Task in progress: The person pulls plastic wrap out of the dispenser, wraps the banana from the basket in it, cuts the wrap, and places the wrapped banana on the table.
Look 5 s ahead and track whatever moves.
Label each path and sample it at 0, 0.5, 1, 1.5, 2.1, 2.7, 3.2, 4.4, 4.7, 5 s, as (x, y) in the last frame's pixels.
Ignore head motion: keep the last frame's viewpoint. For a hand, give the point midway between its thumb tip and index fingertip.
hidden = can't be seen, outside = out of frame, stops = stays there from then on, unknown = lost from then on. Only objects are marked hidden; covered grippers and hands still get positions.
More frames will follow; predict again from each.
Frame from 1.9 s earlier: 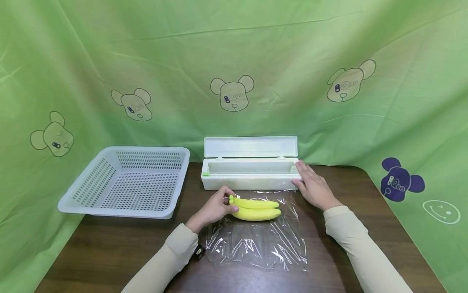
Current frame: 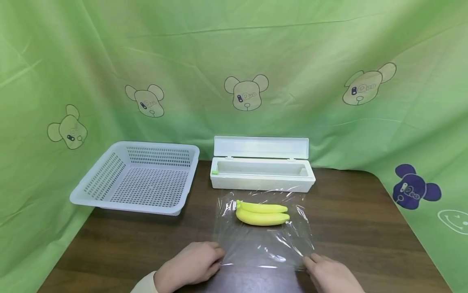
yellow banana bunch: (262, 214) (262, 221) (263, 223) (266, 225) (264, 220) stops
clear plastic wrap sheet: (263, 229) (264, 233) (264, 235) (268, 235) (267, 230) (266, 214) (265, 214) (269, 210) stops
left hand: (230, 265) (225, 271) (225, 274) (231, 282) (231, 268) (233, 229) (237, 202) (254, 199) (262, 209) (260, 211)
right hand: (319, 274) (323, 283) (332, 288) (338, 290) (338, 277) (330, 222) (317, 205) (305, 209) (290, 219) (290, 222)

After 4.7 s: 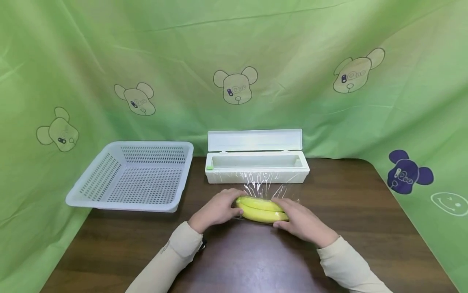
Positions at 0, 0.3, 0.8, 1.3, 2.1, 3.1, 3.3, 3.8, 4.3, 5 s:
yellow banana bunch: (261, 210) (260, 212) (260, 211) (259, 199) (256, 191) stops
clear plastic wrap sheet: (261, 202) (261, 203) (259, 202) (259, 194) (255, 191) stops
left hand: (257, 202) (255, 204) (254, 203) (253, 193) (246, 187) (228, 163) (228, 164) stops
right hand: (285, 210) (285, 213) (287, 213) (288, 198) (290, 188) (271, 168) (257, 167) (224, 166) stops

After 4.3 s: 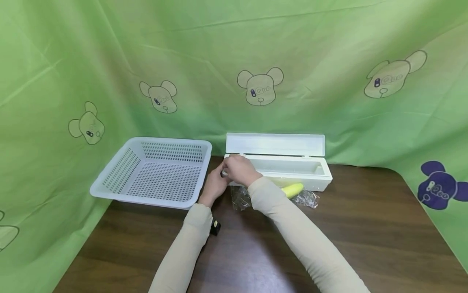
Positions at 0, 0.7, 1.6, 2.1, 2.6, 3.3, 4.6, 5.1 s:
right hand: (238, 170) (241, 170) (243, 171) (246, 173) stops

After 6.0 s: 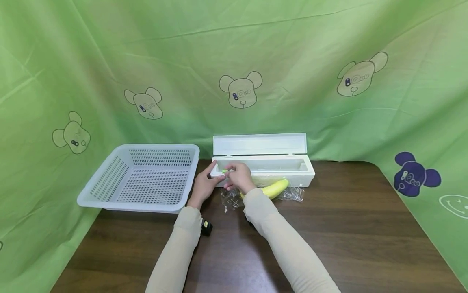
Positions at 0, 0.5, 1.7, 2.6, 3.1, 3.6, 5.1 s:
small green slide cutter: (225, 171) (227, 171) (230, 171) (233, 171) (235, 171) (242, 171) (254, 171)
right hand: (237, 172) (239, 173) (243, 173) (246, 173) (249, 173) (255, 173) (268, 172)

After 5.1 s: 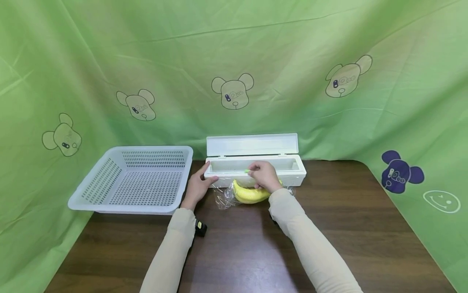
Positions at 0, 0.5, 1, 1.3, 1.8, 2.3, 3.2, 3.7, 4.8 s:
small green slide cutter: (247, 171) (249, 171) (252, 171) (254, 171) (259, 170) (264, 170) (268, 170) (272, 170) (279, 170)
right hand: (260, 172) (263, 172) (266, 172) (268, 172) (273, 171) (277, 171) (282, 172) (285, 171) (292, 172)

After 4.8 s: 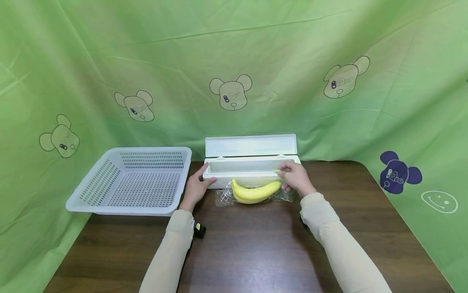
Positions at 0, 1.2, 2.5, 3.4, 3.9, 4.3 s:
small green slide cutter: (277, 171) (282, 170) (289, 171) (291, 171) (292, 170) (295, 171)
right hand: (291, 172) (297, 171) (303, 171) (305, 172) stops

